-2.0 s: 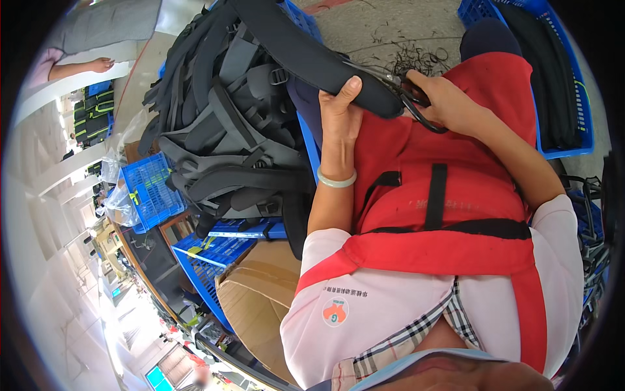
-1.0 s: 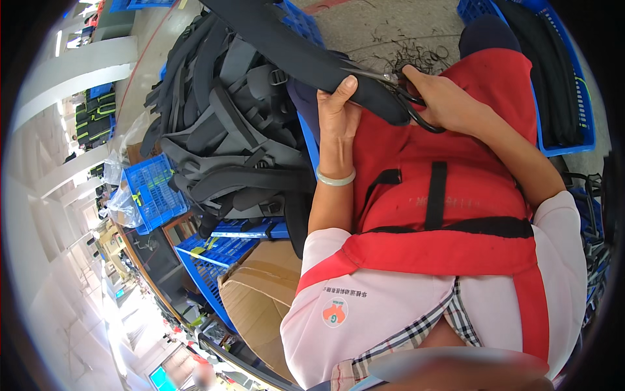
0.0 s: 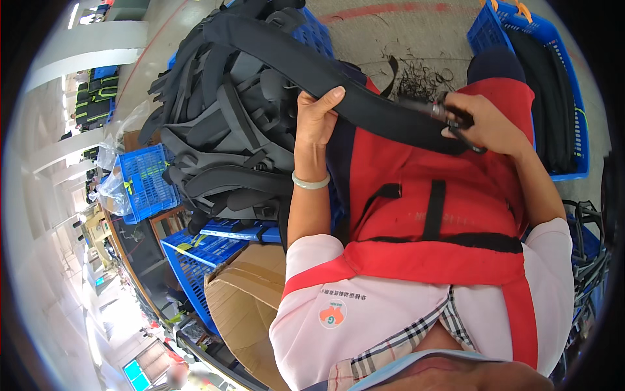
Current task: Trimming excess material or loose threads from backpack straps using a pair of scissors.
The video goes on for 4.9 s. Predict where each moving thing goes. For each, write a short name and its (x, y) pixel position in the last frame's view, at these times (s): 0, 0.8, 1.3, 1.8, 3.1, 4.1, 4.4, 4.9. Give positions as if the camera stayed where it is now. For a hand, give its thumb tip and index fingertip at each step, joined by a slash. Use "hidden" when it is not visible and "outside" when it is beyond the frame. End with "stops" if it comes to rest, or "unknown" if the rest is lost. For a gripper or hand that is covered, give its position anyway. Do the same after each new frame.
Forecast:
black-handled metal scissors: (436, 109) (405, 106) (401, 102) (396, 103) (419, 96) (411, 112) (407, 113) (405, 113)
black padded backpack strap: (327, 83) (340, 89) (343, 91) (342, 97) (336, 91) stops
left hand: (342, 90)/(338, 80) (363, 102)/(356, 86) (363, 101)/(356, 87) (363, 103)/(355, 91) (375, 113)/(366, 97) (377, 113)/(369, 96) (375, 113)/(366, 95) (373, 111)/(363, 94)
right hand: (447, 133)/(446, 118) (420, 135)/(420, 106) (415, 128)/(418, 106) (412, 130)/(413, 103) (428, 128)/(430, 109) (430, 144)/(424, 108) (421, 137)/(421, 113) (415, 131)/(420, 117)

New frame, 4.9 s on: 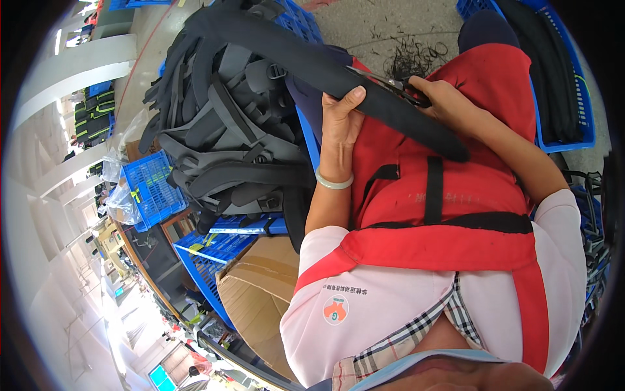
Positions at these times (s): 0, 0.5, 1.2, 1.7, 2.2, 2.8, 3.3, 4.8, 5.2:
black-handled metal scissors: (398, 89) (457, 10) (539, 67) (568, 68) (567, 72) (521, 28) (506, 15) (372, 66) (370, 64)
black padded backpack strap: (322, 73) (418, 61) (554, 69) (547, 69) (549, 57) hidden hidden hidden hidden
black padded backpack strap: (258, 173) (258, 173) (258, 173) (258, 173) (258, 173) (243, 168) (215, 147) (308, 61) (306, 59)
left hand: (362, 90)/(350, 74) (423, 41)/(430, 52) (427, 60)/(432, 60) (433, 78)/(436, 76) (433, 65)/(433, 60) (259, 152)/(234, 160) (230, 138)/(226, 138) (316, 65)/(310, 51) (325, 60)/(320, 50)
right hand: (410, 107)/(415, 92) (443, 33)/(449, 35) (529, 71)/(530, 75) (560, 72)/(565, 77) (560, 70)/(566, 71) (513, 30)/(512, 26) (496, 20)/(499, 15) (395, 114)/(390, 74) (385, 105)/(388, 73)

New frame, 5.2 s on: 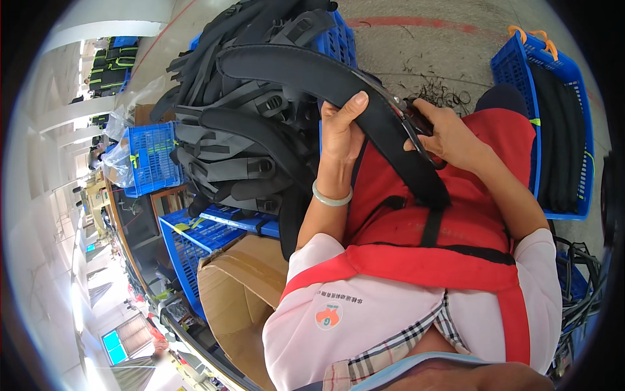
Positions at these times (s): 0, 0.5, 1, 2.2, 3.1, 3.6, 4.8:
black-handled metal scissors: (401, 107) (404, 104) (406, 109) (416, 101) stops
black padded backpack strap: (350, 90) (351, 87) (340, 87) (347, 80) (350, 83) (354, 87) (362, 96)
left hand: (365, 94)/(362, 82) (372, 95)/(367, 86) (327, 76)/(327, 62) (368, 87)/(359, 77) (350, 85)/(339, 66) (355, 87)/(341, 65) (359, 95)/(349, 73)
right hand: (404, 148)/(415, 118) (411, 150)/(422, 116) (409, 141)/(419, 123) (419, 146)/(431, 110) (420, 138)/(429, 107) (425, 155)/(430, 101) (431, 160)/(433, 99)

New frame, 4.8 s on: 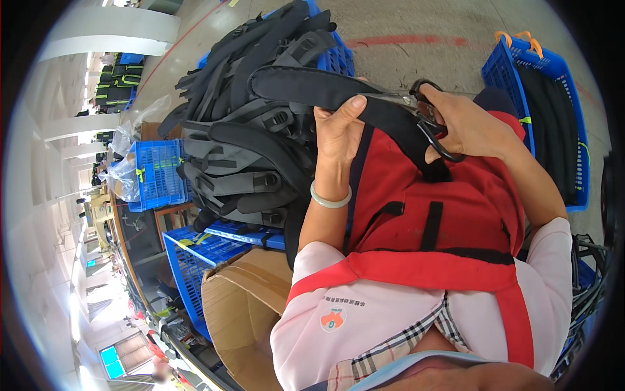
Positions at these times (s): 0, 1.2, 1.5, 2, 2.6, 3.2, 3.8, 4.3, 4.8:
black-handled metal scissors: (410, 102) (419, 105) (417, 107) (413, 108) (419, 96) (423, 100) (416, 110) (425, 107) (435, 104)
black padded backpack strap: (363, 102) (375, 101) (376, 106) (379, 109) (389, 102) (393, 101) (393, 125) (396, 120) (409, 124)
left hand: (360, 100)/(351, 81) (382, 105)/(373, 91) (368, 101)/(360, 84) (373, 106)/(366, 89) (394, 105)/(386, 90) (347, 86)/(264, 71) (365, 113)/(358, 92) (382, 111)/(377, 101) (394, 100)/(388, 89)
right hand: (429, 157)/(426, 102) (423, 139)/(431, 111) (425, 141)/(435, 113) (419, 148)/(428, 117) (423, 132)/(432, 105) (425, 136)/(431, 107) (425, 153)/(433, 107) (427, 144)/(439, 117) (439, 155)/(450, 113)

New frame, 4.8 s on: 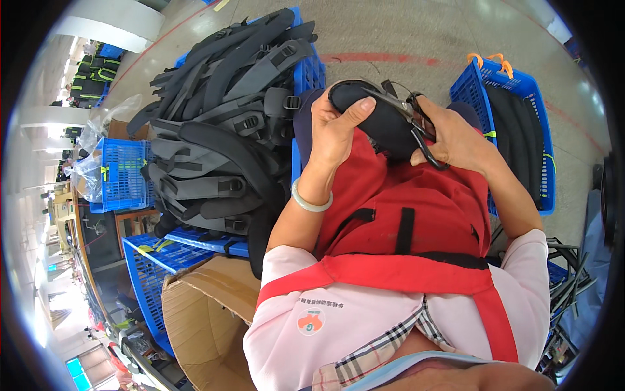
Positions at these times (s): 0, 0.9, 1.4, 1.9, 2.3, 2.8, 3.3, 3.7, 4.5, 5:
black-handled metal scissors: (407, 109) (458, 137) (466, 153) (478, 162) (487, 162) (492, 157) (479, 141) (473, 145) (476, 143) (472, 138)
black padded backpack strap: (383, 125) (426, 148) (427, 160) (435, 175) (444, 181) (450, 182) (427, 164) (431, 168) (429, 170) (432, 173)
left hand: (371, 102)/(366, 92) (434, 129)/(433, 122) (438, 144)/(436, 141) (451, 166)/(450, 159) (457, 178)/(460, 170) (465, 182)/(463, 178) (438, 141)/(441, 132) (442, 149)/(444, 141) (442, 151)/(444, 144) (446, 158)/(449, 150)
right hand: (409, 157)/(421, 119) (452, 185)/(468, 149) (467, 192)/(473, 165) (482, 198)/(493, 169) (498, 196)/(505, 165) (519, 187)/(523, 155) (487, 175)/(492, 132) (476, 182)/(488, 148) (482, 178)/(488, 146) (483, 164)/(488, 130)

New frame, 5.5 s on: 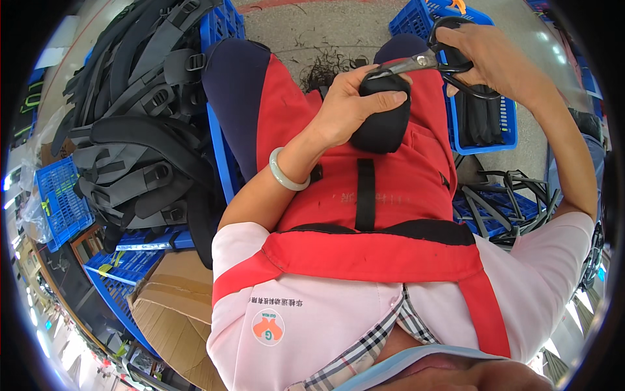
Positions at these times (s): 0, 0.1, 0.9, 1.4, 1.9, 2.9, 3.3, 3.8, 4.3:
black-handled metal scissors: (424, 61) (420, 60) (400, 76) (384, 52) (467, 25) (338, 91) (331, 87) stops
black padded backpack strap: (383, 117) (383, 118) (363, 102) (377, 104) (296, 3) (204, 66) (205, 65) stops
left hand: (401, 99)/(406, 83) (402, 101)/(405, 84) (363, 70)/(362, 61) (373, 58)/(379, 47) (380, 58)/(382, 43) (285, 75)/(274, 62) (285, 77)/(275, 65) (284, 83)/(273, 69) (289, 81)/(276, 68)
right hand: (455, 84)/(449, 46) (444, 72)/(444, 34) (401, 112)/(414, 72) (380, 84)/(387, 69) (404, 36)/(409, 33) (345, 135)/(351, 98) (340, 134)/(346, 98) (338, 136)/(344, 108) (345, 137)/(347, 101)

